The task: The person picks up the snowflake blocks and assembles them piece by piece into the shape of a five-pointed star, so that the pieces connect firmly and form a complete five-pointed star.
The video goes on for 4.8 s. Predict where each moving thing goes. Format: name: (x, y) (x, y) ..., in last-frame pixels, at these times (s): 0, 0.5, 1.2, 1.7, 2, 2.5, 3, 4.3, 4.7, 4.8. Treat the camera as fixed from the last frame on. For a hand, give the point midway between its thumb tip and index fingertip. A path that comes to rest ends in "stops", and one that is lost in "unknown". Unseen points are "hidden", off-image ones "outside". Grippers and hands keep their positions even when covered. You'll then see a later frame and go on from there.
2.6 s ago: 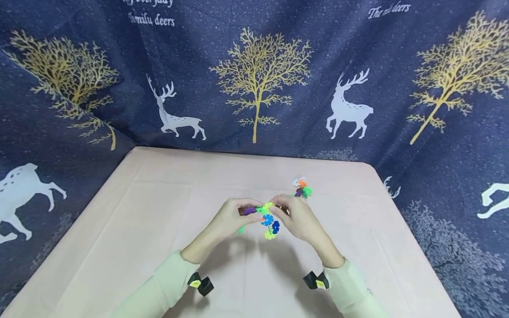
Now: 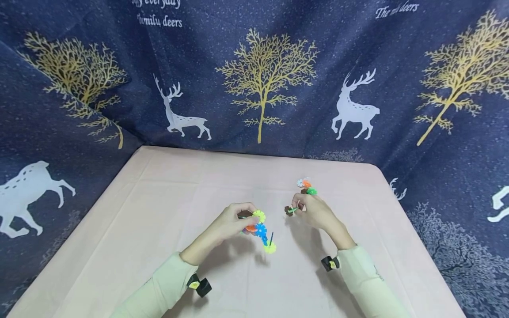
multicolored snowflake block assembly: (259, 229) (254, 231) (251, 231) (253, 229) (257, 230) (252, 230) (242, 224) (242, 221) (247, 223) (249, 223)
green, brown and purple snowflake cluster: (292, 210) (275, 208) (268, 208) (268, 207) (265, 206) (251, 207) (234, 202) (232, 197) (239, 197) (242, 197)
left hand: (259, 221) (257, 221) (255, 221) (256, 219) (257, 219) (257, 215) (243, 210) (241, 202) (247, 201) (249, 201)
right hand: (295, 212) (279, 208) (270, 209) (268, 209) (265, 207) (257, 205) (252, 212) (260, 215) stops

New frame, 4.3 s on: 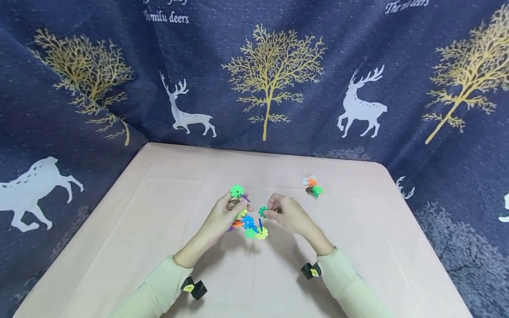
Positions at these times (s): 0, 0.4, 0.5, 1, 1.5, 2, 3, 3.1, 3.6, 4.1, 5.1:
multicolored snowflake block assembly: (247, 219) (252, 221) (254, 220) (261, 220) (264, 222) (266, 224) (271, 228) (269, 230) (264, 239) stops
green, brown and purple snowflake cluster: (238, 194) (245, 195) (248, 195) (255, 197) (259, 200) (263, 198) (258, 210) (256, 211) (251, 218) stops
dark green snowflake block: (263, 211) (265, 208) (267, 207) (272, 208) (274, 207) (275, 207) (274, 209) (272, 210) (268, 219) stops
brown and green snowflake cluster: (315, 191) (315, 191) (315, 191) (315, 191) (315, 191) (315, 191) (315, 191) (315, 191) (315, 189) (316, 188) (300, 202)
left hand: (246, 199) (252, 199) (255, 199) (262, 200) (262, 194) (267, 192) (274, 213) (272, 215) (268, 224) (265, 228) (264, 226)
right hand: (266, 213) (267, 210) (268, 210) (271, 211) (274, 209) (275, 208) (277, 205) (281, 200) (309, 182) (314, 185) (294, 200)

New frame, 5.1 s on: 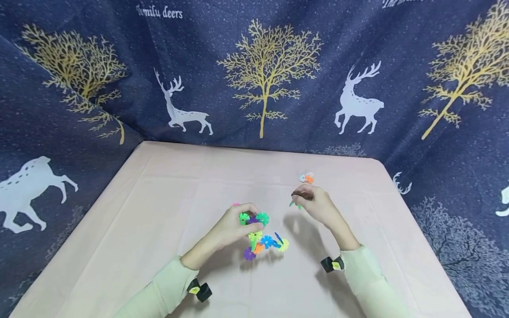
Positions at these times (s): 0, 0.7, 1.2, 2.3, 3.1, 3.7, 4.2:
multicolored snowflake block assembly: (259, 238) (261, 236) (261, 234) (255, 239) (240, 241) (243, 240) (248, 237)
brown and green snowflake cluster: (297, 200) (277, 210) (274, 211) (254, 215) (241, 212) (244, 215) (248, 212)
light green snowflake block: (249, 232) (249, 232) (249, 232) (249, 232) (249, 232) (251, 230) (259, 220)
left hand: (262, 224) (262, 222) (261, 221) (259, 219) (243, 221) (247, 221) (252, 218)
right hand: (291, 197) (277, 205) (274, 208) (251, 209) (245, 216) (251, 233) (259, 226)

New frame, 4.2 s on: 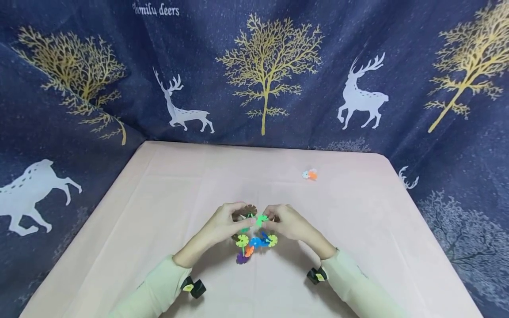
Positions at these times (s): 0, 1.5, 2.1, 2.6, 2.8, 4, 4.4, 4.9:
multicolored snowflake block assembly: (251, 237) (263, 221) (267, 222) (271, 228) (271, 229) (267, 231) stops
brown and green snowflake cluster: (250, 211) (256, 196) (258, 200) (258, 210) (258, 214) (255, 220) (254, 218) (250, 214)
light green snowflake block: (262, 219) (271, 204) (275, 205) (276, 213) (274, 218) (269, 223) (268, 221) (265, 216)
white and orange snowflake cluster: (310, 175) (310, 175) (310, 175) (310, 175) (310, 175) (311, 179) (300, 189) (280, 203)
left hand: (254, 217) (262, 202) (268, 204) (271, 216) (271, 219) (265, 226) (266, 225) (262, 221)
right hand: (262, 225) (270, 211) (274, 212) (282, 205) (292, 190) (310, 181) (296, 186) (280, 201)

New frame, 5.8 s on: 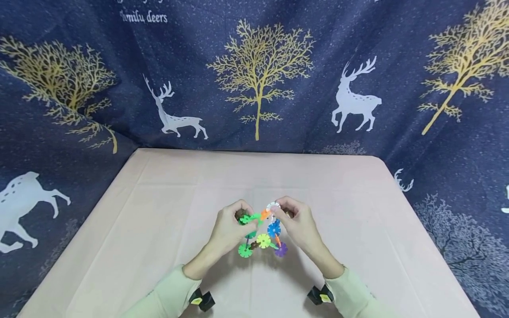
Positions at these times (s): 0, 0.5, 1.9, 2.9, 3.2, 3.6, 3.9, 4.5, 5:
multicolored snowflake block assembly: (262, 237) (260, 236) (250, 267) (254, 260) (255, 255) (257, 253) (259, 251) (264, 244) (264, 243)
white and orange snowflake cluster: (270, 211) (266, 210) (252, 246) (254, 234) (254, 228) (252, 221) (252, 219) (252, 213) (252, 211)
pink snowflake block: hidden hidden (233, 214) (247, 217) (258, 218) (267, 224) (267, 231) (269, 222) (268, 219)
left hand: (254, 222) (257, 221) (252, 256) (256, 239) (256, 235) (255, 229) (255, 226) (258, 220) (257, 217)
right hand: (271, 210) (266, 208) (230, 213) (249, 223) (257, 224) (265, 230) (266, 236) (267, 228) (266, 223)

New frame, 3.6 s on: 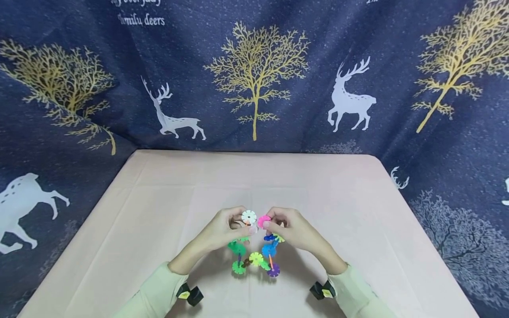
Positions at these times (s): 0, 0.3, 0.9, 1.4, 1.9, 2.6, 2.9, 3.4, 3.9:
multicolored snowflake block assembly: (255, 250) (257, 248) (261, 242) (262, 240) (261, 241) (263, 239) (265, 238) (264, 234) (265, 232)
white and orange snowflake cluster: (250, 219) (249, 217) (250, 211) (249, 209) (247, 210) (251, 213) (252, 212) (252, 210) (255, 205)
left hand: (253, 227) (253, 224) (256, 218) (255, 215) (252, 215) (257, 219) (261, 222) (261, 219) (262, 214)
right hand: (262, 228) (263, 234) (264, 225) (264, 221) (277, 220) (281, 217) (282, 216) (280, 211) (283, 211)

